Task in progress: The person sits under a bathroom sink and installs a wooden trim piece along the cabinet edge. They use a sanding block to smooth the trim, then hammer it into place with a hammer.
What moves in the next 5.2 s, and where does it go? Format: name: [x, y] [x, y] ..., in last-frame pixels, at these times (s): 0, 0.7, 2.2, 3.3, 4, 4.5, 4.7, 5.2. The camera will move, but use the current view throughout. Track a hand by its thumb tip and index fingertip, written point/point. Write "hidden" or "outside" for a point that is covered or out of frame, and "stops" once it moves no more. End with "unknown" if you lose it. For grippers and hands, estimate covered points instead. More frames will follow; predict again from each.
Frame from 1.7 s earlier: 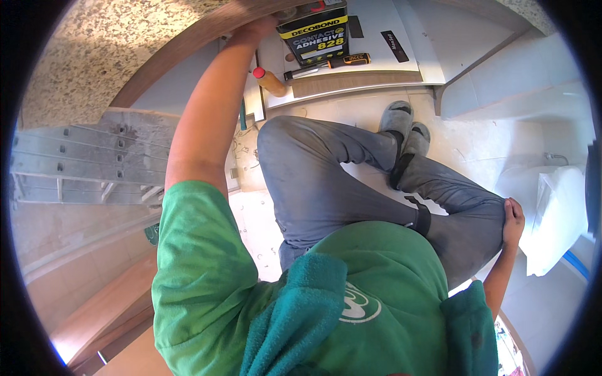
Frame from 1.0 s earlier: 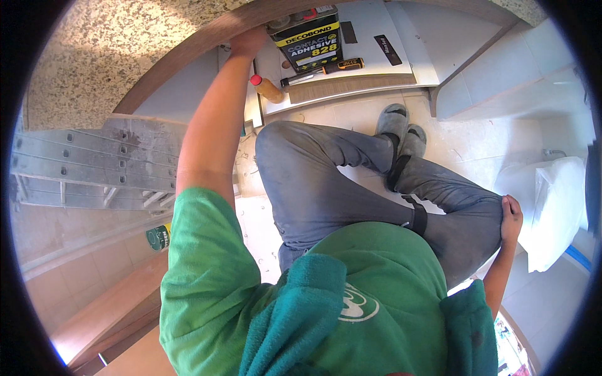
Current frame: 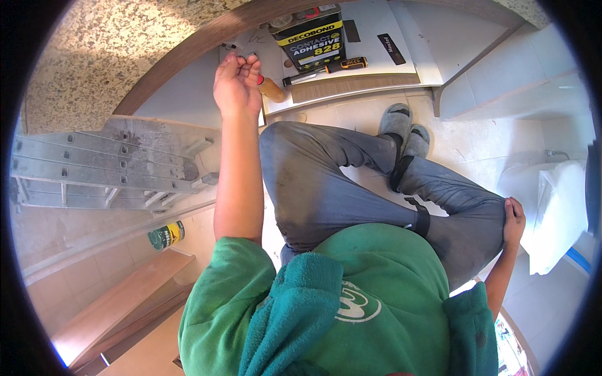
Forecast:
left hand: [232, 58]/[234, 54] [333, 107]/[330, 103] [355, 117]/[347, 112] [355, 119]/[347, 114] [357, 119]/[349, 115] [356, 119]/[349, 115] [358, 119]/[355, 110] [312, 154]/[334, 186]

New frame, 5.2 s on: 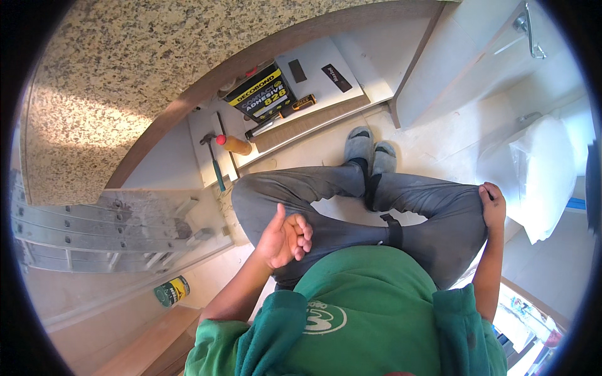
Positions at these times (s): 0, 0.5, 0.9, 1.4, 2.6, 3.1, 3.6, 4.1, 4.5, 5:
left hand: [276, 199]/[301, 223] [317, 170]/[317, 183] [453, 371]/[452, 353] outside/[466, 361] unknown

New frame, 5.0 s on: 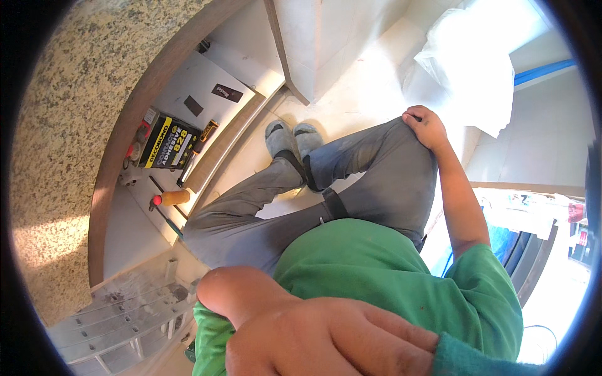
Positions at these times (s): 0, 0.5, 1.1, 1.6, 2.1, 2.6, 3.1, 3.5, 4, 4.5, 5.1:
left hand: outside outside outside/[474, 364] outside [257, 319]/[263, 348] outside [233, 351]/outside [216, 320]/outside [264, 149]/[274, 160] [254, 112]/[239, 99] [245, 109]/[238, 104]

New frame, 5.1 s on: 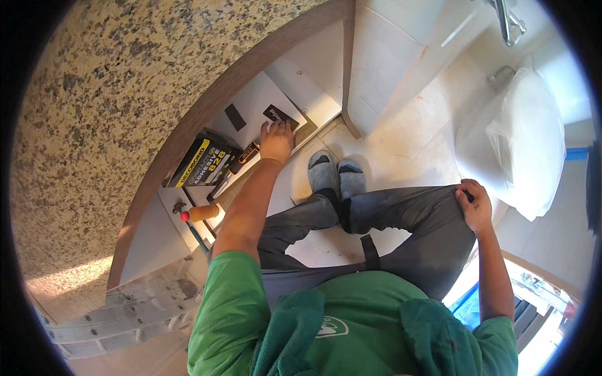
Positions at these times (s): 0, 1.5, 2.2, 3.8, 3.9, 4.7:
flat black Maxsell blade: [279, 117] [372, 264] [355, 290] [374, 290] [376, 290] [351, 327]
left hand: [291, 133]/[285, 124] [351, 259]/[349, 251] [358, 230]/[366, 219] [328, 225]/[338, 228] [325, 225]/[336, 230] [364, 255]/[384, 232]
right hand: [460, 193]/[461, 189] [372, 224]/[367, 219] [360, 242]/[359, 241] [374, 235]/[368, 231] [375, 236]/[369, 233] [354, 260]/[352, 258]

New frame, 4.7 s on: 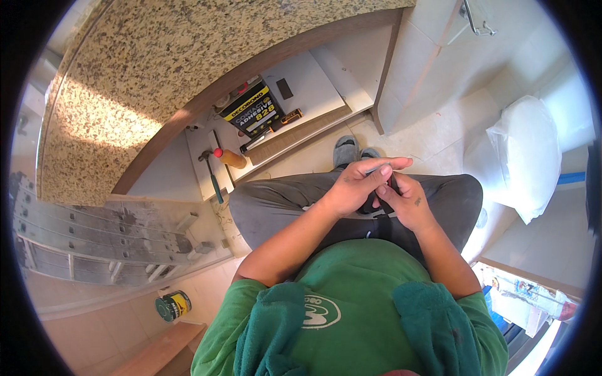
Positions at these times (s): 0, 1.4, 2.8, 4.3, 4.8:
flat black Maxsell blade: [389, 184] [383, 181] [385, 146] [370, 131] [375, 131]
left hand: [390, 171]/[404, 163] [376, 161]/[396, 166] [337, 129]/[333, 132] [334, 109]/[325, 94] [335, 110]/[325, 95]
right hand: [378, 185]/[374, 189] [377, 187]/[374, 185] [371, 150]/[374, 156] [366, 125]/[373, 115] [371, 124]/[374, 118]

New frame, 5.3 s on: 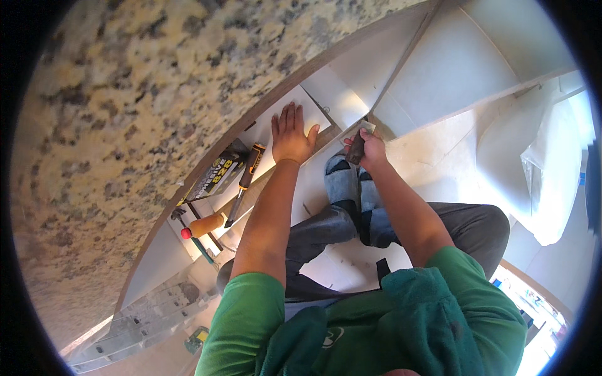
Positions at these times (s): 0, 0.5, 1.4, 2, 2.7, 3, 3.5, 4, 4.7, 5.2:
flat black Maxsell blade: [359, 144] [354, 134] [352, 134] stops
right hand: [363, 129]/[359, 130] [364, 119]/[359, 118] [369, 118]/[364, 116] [366, 121]/[361, 116] [367, 118]/[360, 116] stops

